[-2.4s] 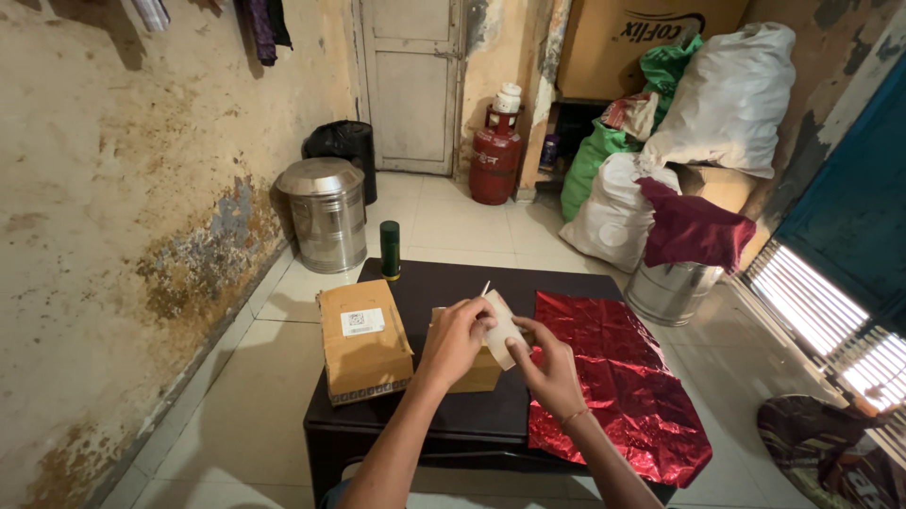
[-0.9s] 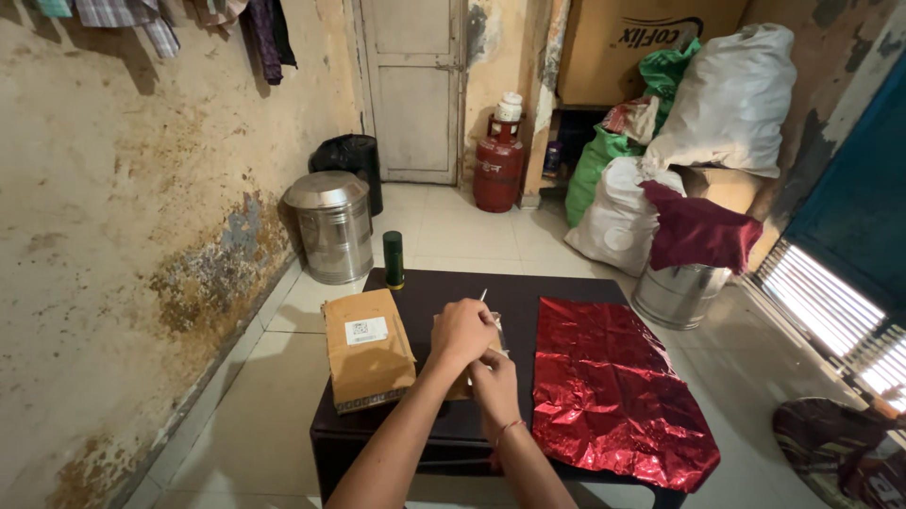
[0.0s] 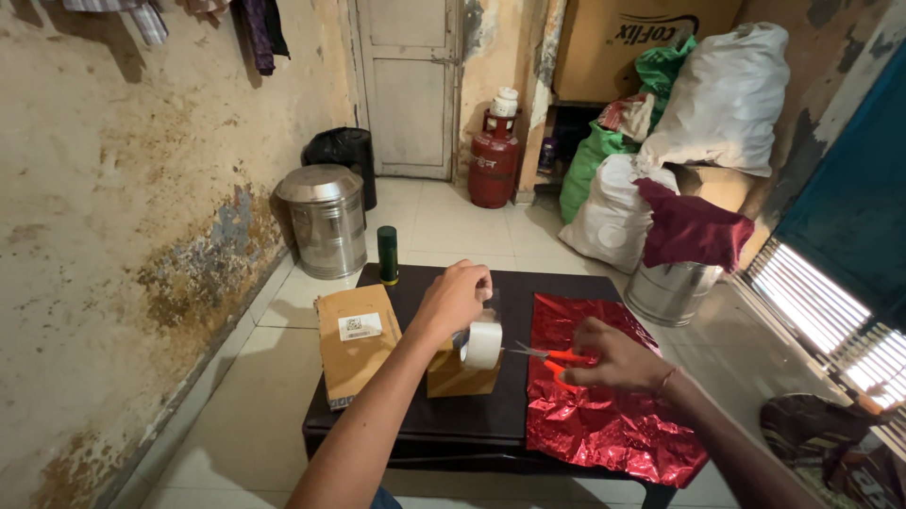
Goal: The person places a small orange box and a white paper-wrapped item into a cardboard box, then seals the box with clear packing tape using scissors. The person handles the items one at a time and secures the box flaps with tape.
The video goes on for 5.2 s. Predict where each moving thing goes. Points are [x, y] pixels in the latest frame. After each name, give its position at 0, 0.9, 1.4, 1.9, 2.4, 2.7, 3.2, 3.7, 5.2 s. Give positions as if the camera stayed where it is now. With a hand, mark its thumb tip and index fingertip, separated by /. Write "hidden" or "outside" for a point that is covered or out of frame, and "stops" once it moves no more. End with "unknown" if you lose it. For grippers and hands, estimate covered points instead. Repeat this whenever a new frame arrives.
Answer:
roll of clear packing tape: [481, 345] [491, 347] [483, 342] [493, 338] [527, 311] [531, 286] [522, 273] [523, 270] [521, 317]
orange-handled scissors: [555, 358] [547, 339] [541, 332] [551, 328] [572, 308] [571, 293] [559, 283] [561, 282] [520, 309]
left hand: [485, 292]/[486, 290] [496, 296]/[497, 295] [494, 293]/[496, 291] [508, 284]/[508, 286] [531, 267]/[534, 269] [532, 253]/[536, 256] [529, 253]/[532, 255] [516, 245]/[522, 243] [471, 232]/[473, 228]
right hand: [571, 378]/[582, 365] [571, 354]/[575, 344] [565, 341]/[574, 336] [578, 332]/[591, 331] [596, 317]/[604, 317] [591, 307]/[596, 307] [575, 299]/[583, 299] [581, 301]/[585, 301] [516, 333]/[527, 313]

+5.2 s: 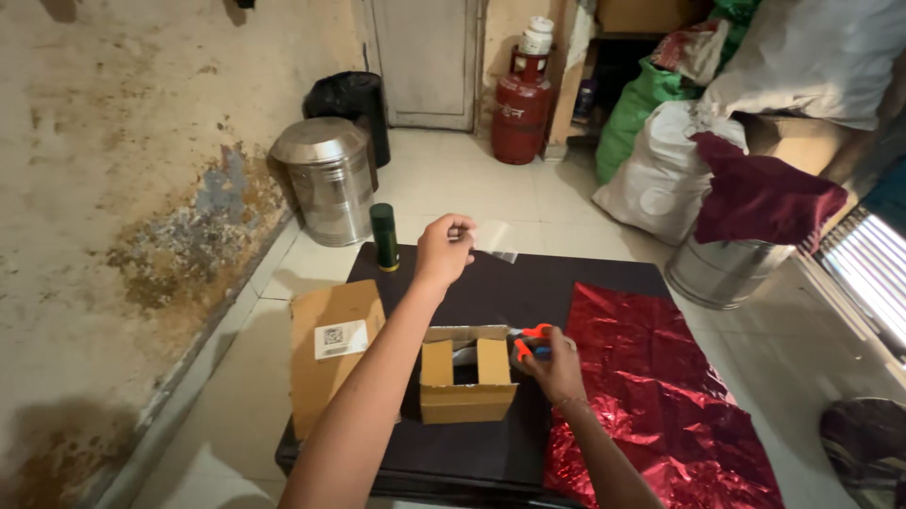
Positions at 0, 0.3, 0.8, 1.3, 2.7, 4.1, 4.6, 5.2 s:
roll of clear packing tape: [532, 349] [520, 376] stops
orange-handled scissors: [531, 338] [529, 351] [501, 501] stops
cut strip of clear tape: [493, 243] [444, 270] [409, 300] [388, 328] [427, 348] [452, 357] [452, 366] [452, 369]
left hand: [471, 234]/[474, 228] [431, 271]/[430, 261] [401, 312]/[396, 303] [387, 337]/[380, 327] [420, 351]/[415, 343] [447, 358]/[445, 350] [441, 359]/[438, 358] [444, 361]/[435, 364]
right hand: [525, 354]/[539, 330] [544, 355]/[545, 356] [482, 373]/[496, 319] [433, 418]/[434, 380] [450, 371]/[451, 355] [485, 333]/[478, 331] [467, 357]/[484, 334] [464, 359]/[488, 330]

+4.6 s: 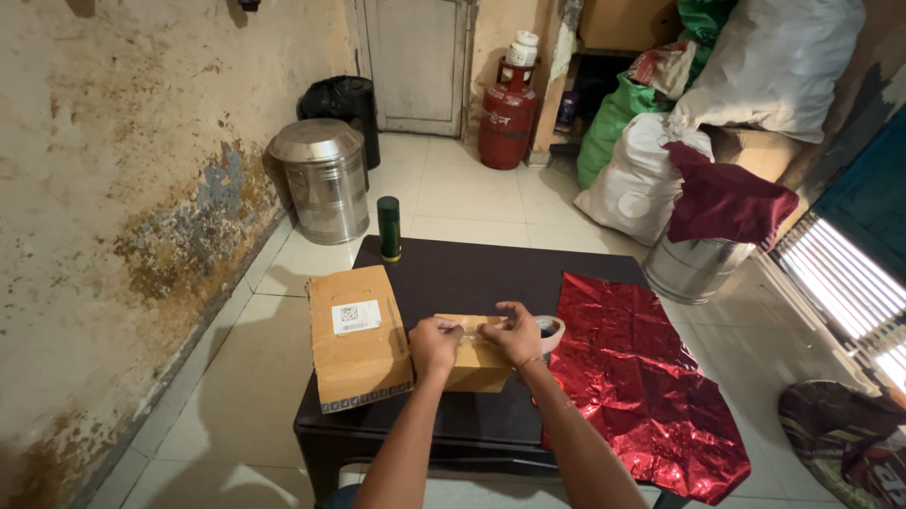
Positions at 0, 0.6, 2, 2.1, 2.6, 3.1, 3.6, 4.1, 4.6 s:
left hand: [460, 328]/[457, 328] [463, 330]/[455, 332] [475, 363]/[452, 324] [476, 362]/[449, 322] [474, 362]/[455, 328] [465, 363]/[459, 324] [499, 360]/[455, 322] [501, 365]/[453, 321] [520, 349]/[472, 298]
right hand: [483, 329]/[497, 309] [479, 332]/[500, 307] [483, 363]/[495, 329] [483, 363]/[496, 328] [481, 364]/[494, 332] [484, 371]/[514, 331] [502, 368]/[505, 343] [536, 354]/[529, 328] [545, 339]/[546, 323]

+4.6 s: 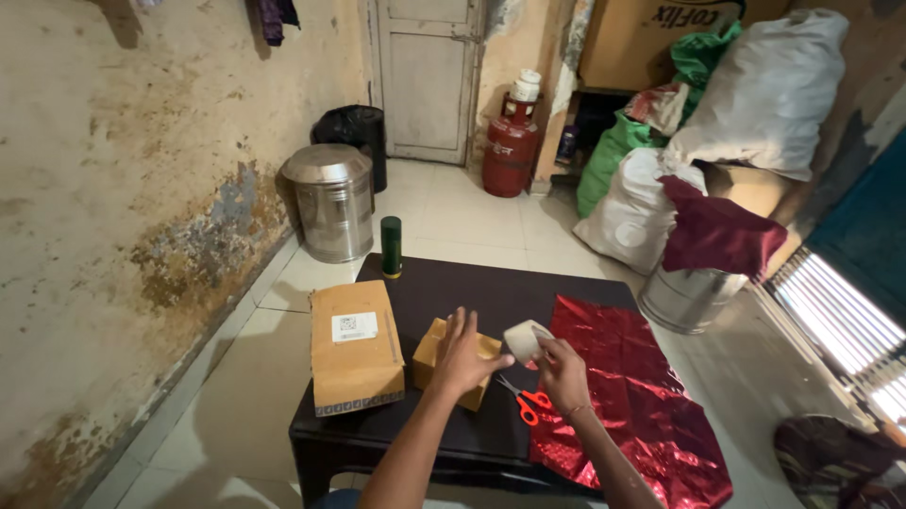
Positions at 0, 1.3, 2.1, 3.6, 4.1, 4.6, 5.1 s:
roll of clear packing tape: [527, 342] [526, 345] [526, 341] [518, 362] [517, 351] [518, 354] [524, 341]
left hand: [513, 362]/[470, 312] [496, 340]/[495, 341] [493, 331]/[499, 333] [504, 324]/[519, 318] [499, 330]/[519, 317] [501, 315]/[508, 321] [508, 332]/[531, 316]
right hand: [538, 354]/[539, 339] [533, 375]/[526, 359] [538, 376]/[524, 360] [518, 412]/[516, 400] [508, 400]/[512, 385] [510, 404]/[511, 390] [533, 378]/[535, 363]

